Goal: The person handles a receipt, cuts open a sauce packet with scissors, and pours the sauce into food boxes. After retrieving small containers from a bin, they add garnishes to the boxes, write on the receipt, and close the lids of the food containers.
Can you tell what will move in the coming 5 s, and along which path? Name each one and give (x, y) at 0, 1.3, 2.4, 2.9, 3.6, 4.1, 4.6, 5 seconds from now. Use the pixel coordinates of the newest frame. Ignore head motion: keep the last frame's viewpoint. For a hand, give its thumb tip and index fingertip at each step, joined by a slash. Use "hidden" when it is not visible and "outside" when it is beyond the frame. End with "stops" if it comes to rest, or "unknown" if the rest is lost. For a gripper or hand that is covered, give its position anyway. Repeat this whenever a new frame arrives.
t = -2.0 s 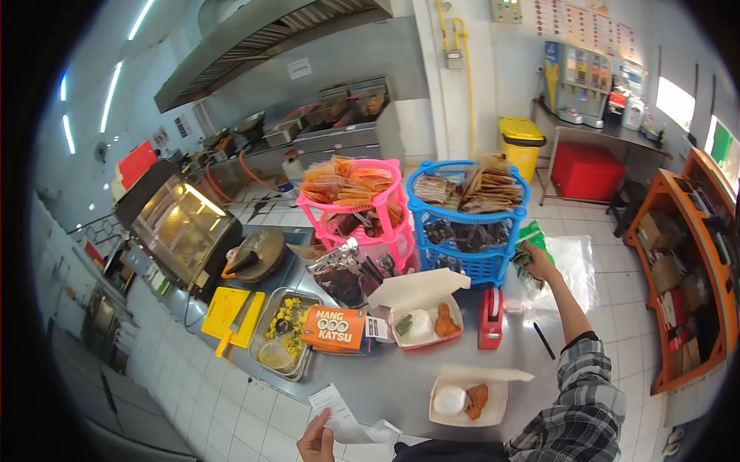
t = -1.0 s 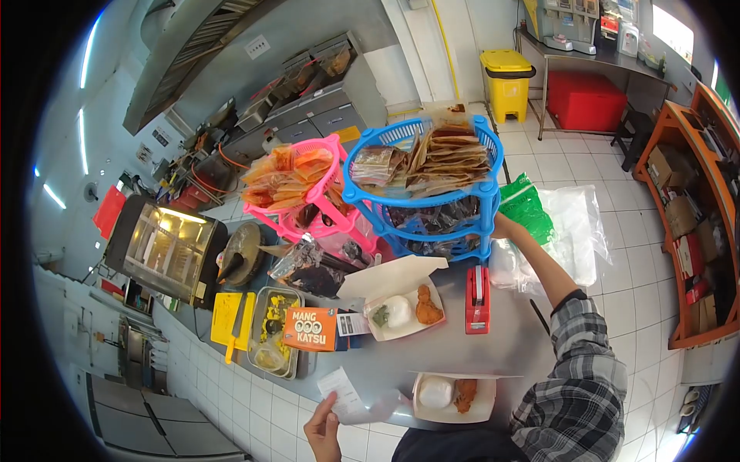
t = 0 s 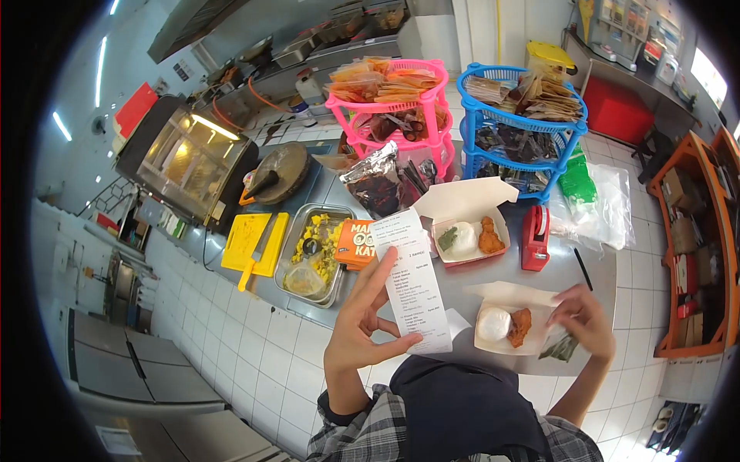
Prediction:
long white paper receipt: (413, 283) (363, 262) (362, 288) (368, 294) (429, 264) (445, 256) (393, 308) (417, 307)
black pen: (583, 269) (583, 269) (583, 269) (583, 269) (583, 269) (583, 266) (607, 319) (537, 338)
small green sauce packet: (560, 345) (513, 327) stops
orange-red sauce packet: hidden hidden (484, 223) (462, 243) stops
orange-red sauce packet: hidden hidden (488, 208) (505, 245) (493, 335) stops
left hand: (417, 333)/(392, 247) (370, 311)/(350, 234) (370, 324)/(340, 261) (374, 327)/(347, 269) (467, 256)/(461, 221) (460, 234)/(468, 203) (393, 339)/(398, 264) (419, 323)/(418, 281)
right hand: (561, 305)/(563, 286) (590, 104)/(599, 91) (493, 200)/(489, 177) (526, 247)/(518, 228) (534, 316)/(541, 309) (595, 273)/(599, 264) (595, 318)/(608, 303) (526, 345)/(558, 328)

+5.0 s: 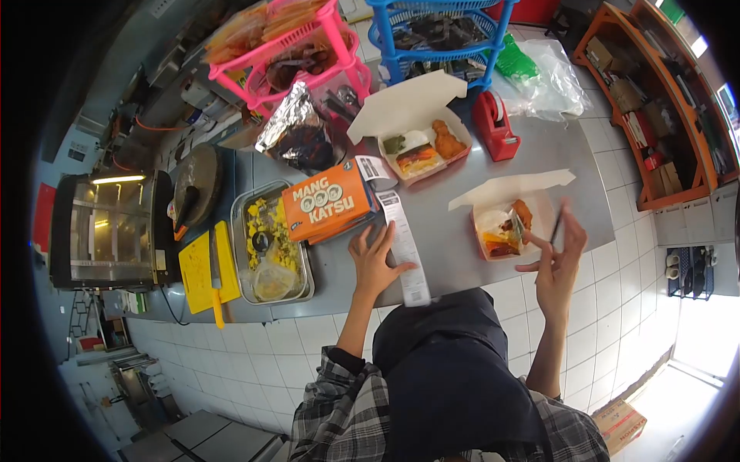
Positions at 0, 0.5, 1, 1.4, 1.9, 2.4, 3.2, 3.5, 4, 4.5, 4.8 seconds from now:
black pen: (556, 225) (437, 269) (434, 277) (433, 273) (431, 269) (432, 264) (446, 264) (430, 254) (437, 243) stops
left hand: (414, 264)/(392, 220) (413, 284)/(394, 240) stops
right hand: (549, 237)/(575, 206) (435, 252)/(430, 244) (415, 268)/(415, 265) (414, 263)/(415, 260) (411, 259)/(412, 254) (411, 252)/(414, 245) (431, 250)/(431, 243) (452, 250)/(441, 240) (471, 239)/(459, 225) (446, 250)/(436, 234) (500, 218)/(502, 201)

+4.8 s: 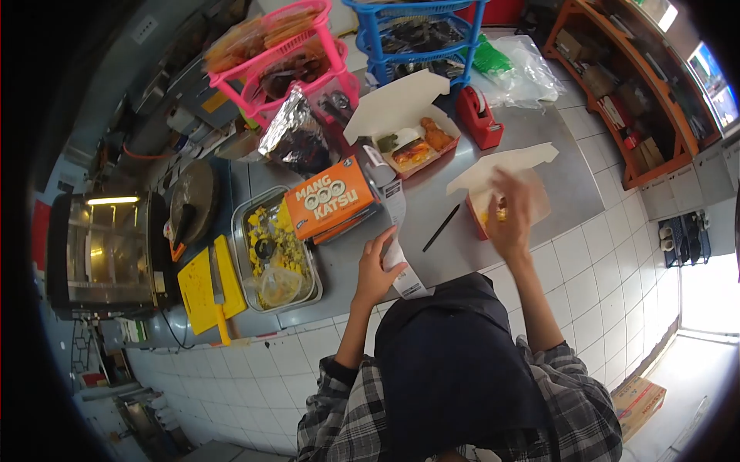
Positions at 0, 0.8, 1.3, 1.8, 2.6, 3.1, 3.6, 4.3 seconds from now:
long white paper receipt: (397, 245) (332, 204) stops
white and red chicken meal box: (508, 201) (497, 210) (505, 209) (513, 210) (514, 206) (515, 209) (523, 208) (523, 208)
white and red chicken meal box: (414, 141) (414, 141) (414, 141) (414, 141) (414, 141) (414, 141) (415, 142) (430, 193)
left hand: (405, 261)/(394, 226) (475, 199)/(451, 185) (488, 202)/(459, 197) (503, 213)/(477, 184) (518, 231)/(525, 197) (506, 227)/(522, 207) (430, 143)/(421, 134) (412, 199)/(405, 205)
right hand: (496, 191)/(496, 174) (510, 215)/(524, 173) (535, 179)/(542, 153) (539, 189)/(536, 164) (539, 222)/(526, 206) (541, 221)/(528, 209) (462, 93)/(455, 70) (469, 169)/(452, 156)

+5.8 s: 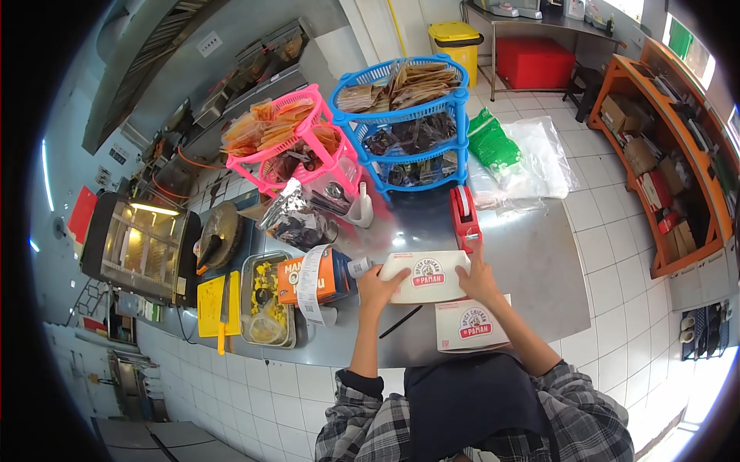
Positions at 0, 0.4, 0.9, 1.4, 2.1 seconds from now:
white and red chicken meal box: (424, 277) (427, 281) (416, 269) (409, 272) (470, 321)
left hand: (406, 265)/(391, 268) (406, 270)/(398, 268) (406, 292)/(390, 245) (402, 292)/(408, 262) (457, 341)/(478, 318)
right hand: (459, 267)/(470, 240) (458, 277)/(468, 246) (434, 281)/(416, 250) (430, 280)/(416, 259) (514, 301)/(521, 271)

